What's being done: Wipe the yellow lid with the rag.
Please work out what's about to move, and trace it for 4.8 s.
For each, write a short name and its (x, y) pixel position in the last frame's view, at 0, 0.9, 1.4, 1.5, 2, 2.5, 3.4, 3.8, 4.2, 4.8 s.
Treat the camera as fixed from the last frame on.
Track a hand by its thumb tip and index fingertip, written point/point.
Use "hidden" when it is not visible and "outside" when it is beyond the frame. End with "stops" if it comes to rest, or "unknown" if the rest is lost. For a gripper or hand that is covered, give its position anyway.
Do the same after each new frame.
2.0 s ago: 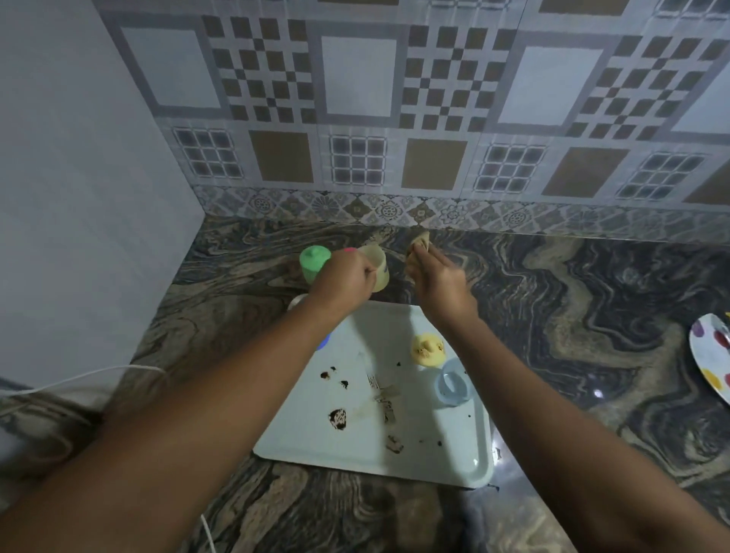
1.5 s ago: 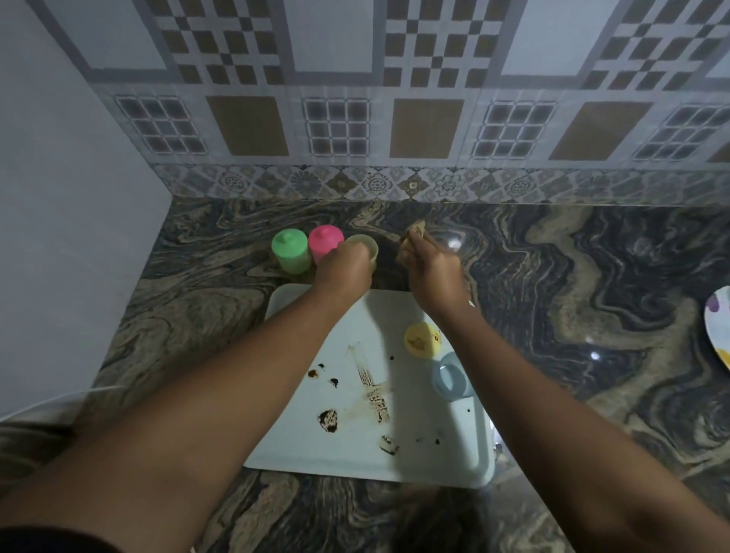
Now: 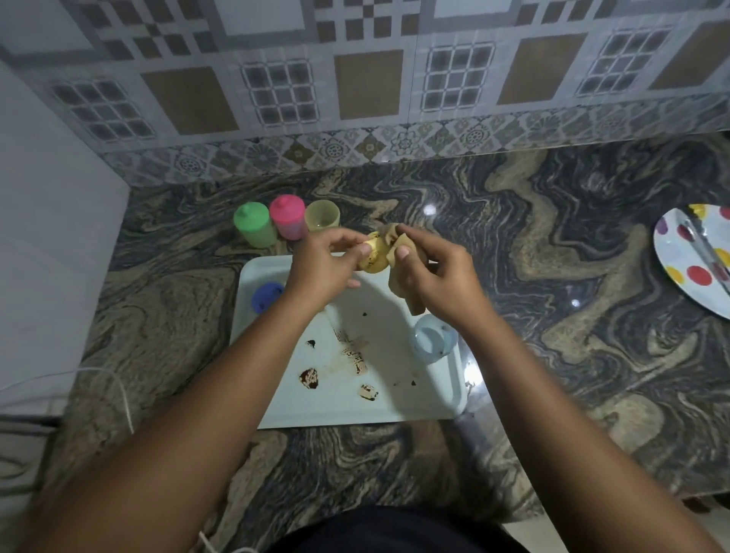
yellow lid: (373, 253) (342, 250) (347, 258) (346, 259) (338, 247) (340, 251) (334, 243) stops
tan rag: (403, 269) (371, 278) (382, 281) (375, 283) (372, 267) (376, 274) (371, 274) (376, 272) (371, 278) (370, 275)
left hand: (366, 247)/(368, 241) (323, 255)/(346, 248) (322, 257)/(348, 256) (314, 251)/(344, 254) (316, 256)/(337, 247) (315, 253)/(344, 246) (319, 253)/(341, 242) (315, 249)/(345, 236) (301, 243)/(344, 230) (301, 245)/(339, 240)
right hand: (403, 248)/(399, 227) (371, 249)/(366, 225) (380, 239)/(379, 217) (378, 241)/(380, 227) (377, 253)/(375, 230) (379, 253)/(375, 237) (372, 254)/(370, 238) (375, 253)/(374, 237) (374, 254)/(370, 240) (371, 251)/(369, 239)

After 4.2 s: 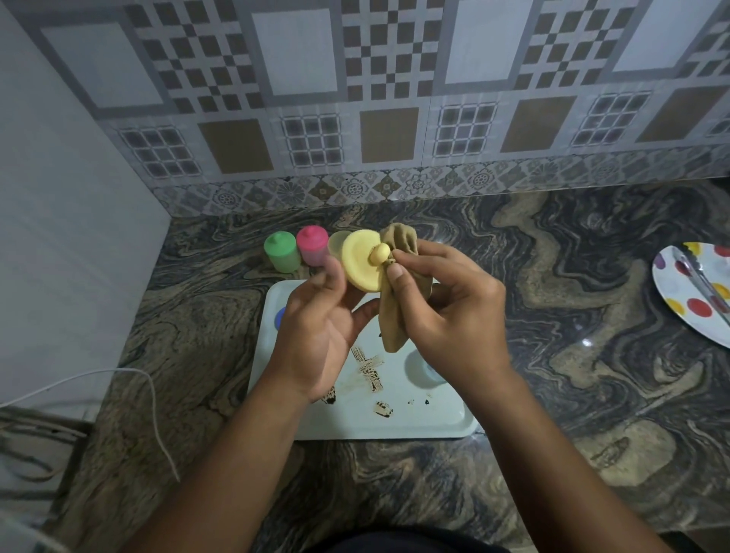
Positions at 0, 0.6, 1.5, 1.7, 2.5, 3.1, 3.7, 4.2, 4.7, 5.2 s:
yellow lid: (364, 260) (361, 261) (363, 259) (364, 266) (360, 262) (359, 271) (359, 273) (353, 275) (349, 264) (345, 269)
tan rag: (396, 287) (395, 285) (396, 288) (405, 277) (396, 279) (394, 280) (393, 280) (388, 273) (386, 268) (383, 247)
left hand: (339, 256)/(373, 248) (340, 257)/(370, 255) (346, 263)/(373, 254) (346, 274)/(368, 268) (345, 263)/(376, 255) (339, 262)/(364, 264) (327, 258)/(368, 262) (328, 265)/(360, 264) (332, 263)/(357, 255) (331, 267)/(352, 261)
right hand: (399, 267)/(396, 256) (397, 264)/(394, 255) (396, 269)/(395, 258) (404, 256)/(400, 247) (399, 257)/(393, 249) (391, 261)/(385, 253) (393, 263)/(389, 256) (383, 258)/(383, 248) (378, 256)/(375, 245) (374, 268)/(372, 258)

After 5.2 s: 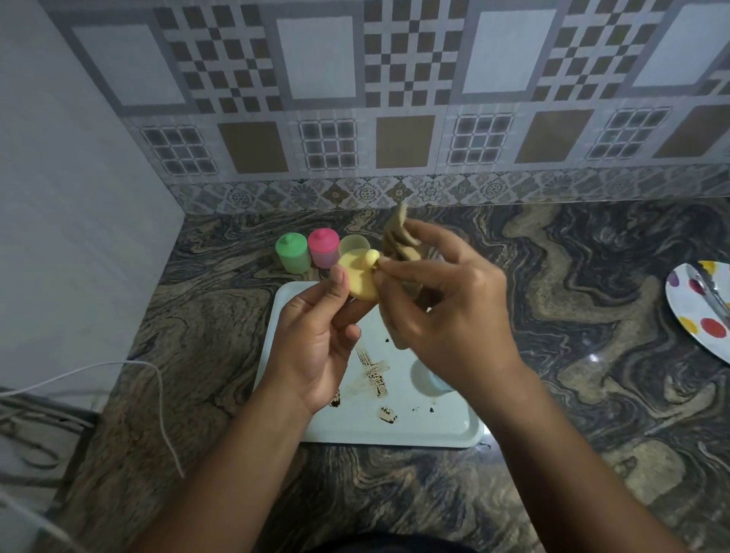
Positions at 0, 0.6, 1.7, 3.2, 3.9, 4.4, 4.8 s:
yellow lid: (359, 274) (350, 261) (367, 277) (356, 274) (357, 292) (331, 252) (355, 233)
tan rag: (398, 253) (397, 277) (408, 269) (401, 269) (388, 295) (387, 260) (394, 231)
left hand: (345, 271)/(366, 266) (334, 265)/(357, 258) (339, 263)/(366, 264) (335, 266)/(359, 266) (361, 284)/(357, 262) (328, 249)/(325, 237) (355, 229)/(349, 221)
right hand: (388, 273)/(386, 263) (391, 266)/(404, 239) (400, 254)/(393, 236) (395, 260)/(388, 248) (387, 272)/(390, 253) (384, 258)/(385, 226) (387, 251)/(384, 219)

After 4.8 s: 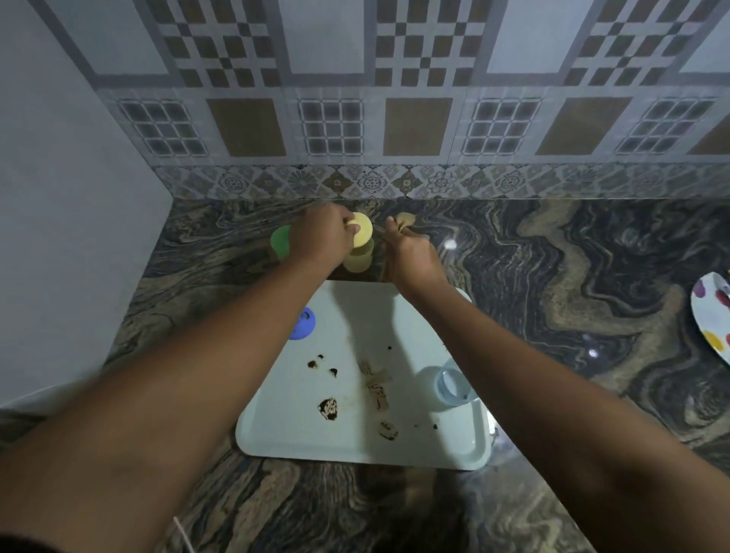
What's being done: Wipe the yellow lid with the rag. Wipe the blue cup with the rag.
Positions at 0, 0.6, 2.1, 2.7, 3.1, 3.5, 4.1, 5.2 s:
yellow lid: (358, 230) (363, 242) (360, 250) stops
tan rag: (401, 228) (399, 240) (497, 404) (471, 346) (447, 316) (471, 305) (491, 314) (470, 322)
translucent blue cup: (455, 385) (455, 385) (461, 376) (428, 326) (402, 291) (413, 282) (437, 296) (413, 303)
left hand: (358, 226)/(352, 216) (358, 242)/(350, 235) (452, 400)/(454, 395) (413, 310)/(419, 304) (389, 263)/(394, 263) (382, 263)/(397, 239) (422, 274)/(431, 261) (422, 264)/(423, 256)
right hand: (392, 250)/(390, 214) (397, 239)/(399, 215) (505, 393)/(514, 365) (481, 341)/(492, 305) (457, 309)/(467, 263) (409, 355)/(479, 252) (401, 363)/(500, 257) (393, 363)/(487, 267)

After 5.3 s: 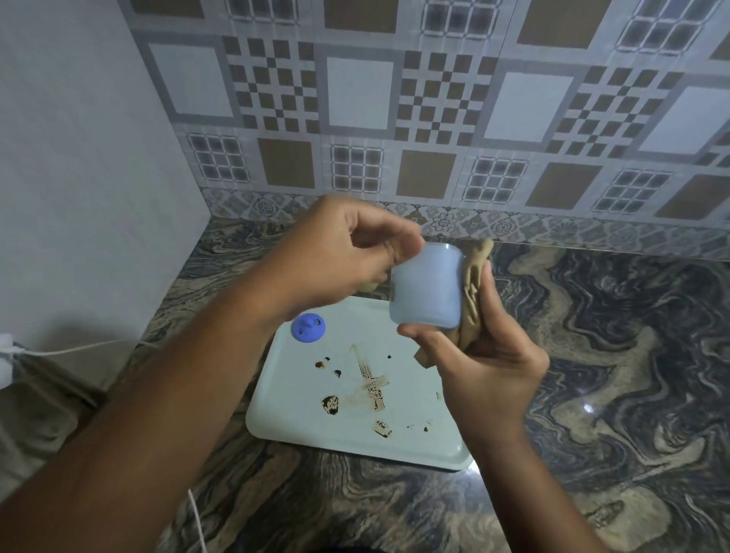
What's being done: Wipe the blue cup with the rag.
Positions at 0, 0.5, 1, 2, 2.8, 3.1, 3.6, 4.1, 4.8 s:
tan rag: (470, 299) (483, 295) (474, 287) (454, 321) (476, 294) (456, 289) (460, 277) (481, 289) (461, 290)
translucent blue cup: (427, 285) (440, 279) (429, 278) (425, 286) (433, 274) (422, 274) (423, 263) (437, 254) (425, 251)
left hand: (424, 250)/(426, 240) (424, 241)/(429, 242) (428, 233)/(430, 237) (421, 240)/(423, 252) (417, 238)/(424, 235) (436, 231)/(436, 233) (416, 225)/(422, 230) (411, 227)/(412, 235) (412, 214)/(417, 215)
right hand: (415, 319)/(480, 260) (408, 321)/(494, 253) (409, 319)/(493, 249) (413, 324)/(462, 293) (410, 314)/(492, 253) (406, 310)/(480, 259) (447, 289)/(484, 246) (492, 277)/(510, 254) (457, 289)/(463, 278)

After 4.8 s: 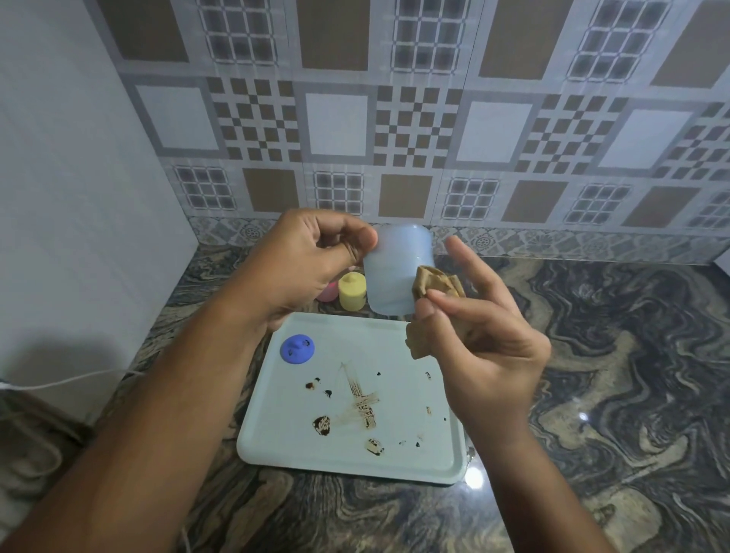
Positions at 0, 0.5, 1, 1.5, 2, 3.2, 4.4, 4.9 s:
tan rag: (432, 303) (441, 306) (446, 306) (432, 291) (448, 296) (436, 263) (443, 288) (450, 285)
translucent blue cup: (398, 269) (403, 256) (401, 268) (389, 280) (407, 289) (392, 276) (406, 294) (414, 297)
left hand: (383, 236)/(389, 237) (373, 232)/(383, 235) (372, 239)/(378, 246) (390, 232)/(388, 240) (393, 249)/(403, 247) (382, 238)/(385, 244) (397, 257)/(405, 250) (398, 274)/(403, 266)
right hand: (428, 303)/(433, 293) (445, 288)/(456, 277) (468, 271)/(458, 260) (385, 317)/(438, 244) (386, 322)/(458, 257) (420, 305)/(454, 254) (386, 334)/(449, 268) (386, 332)/(464, 263)

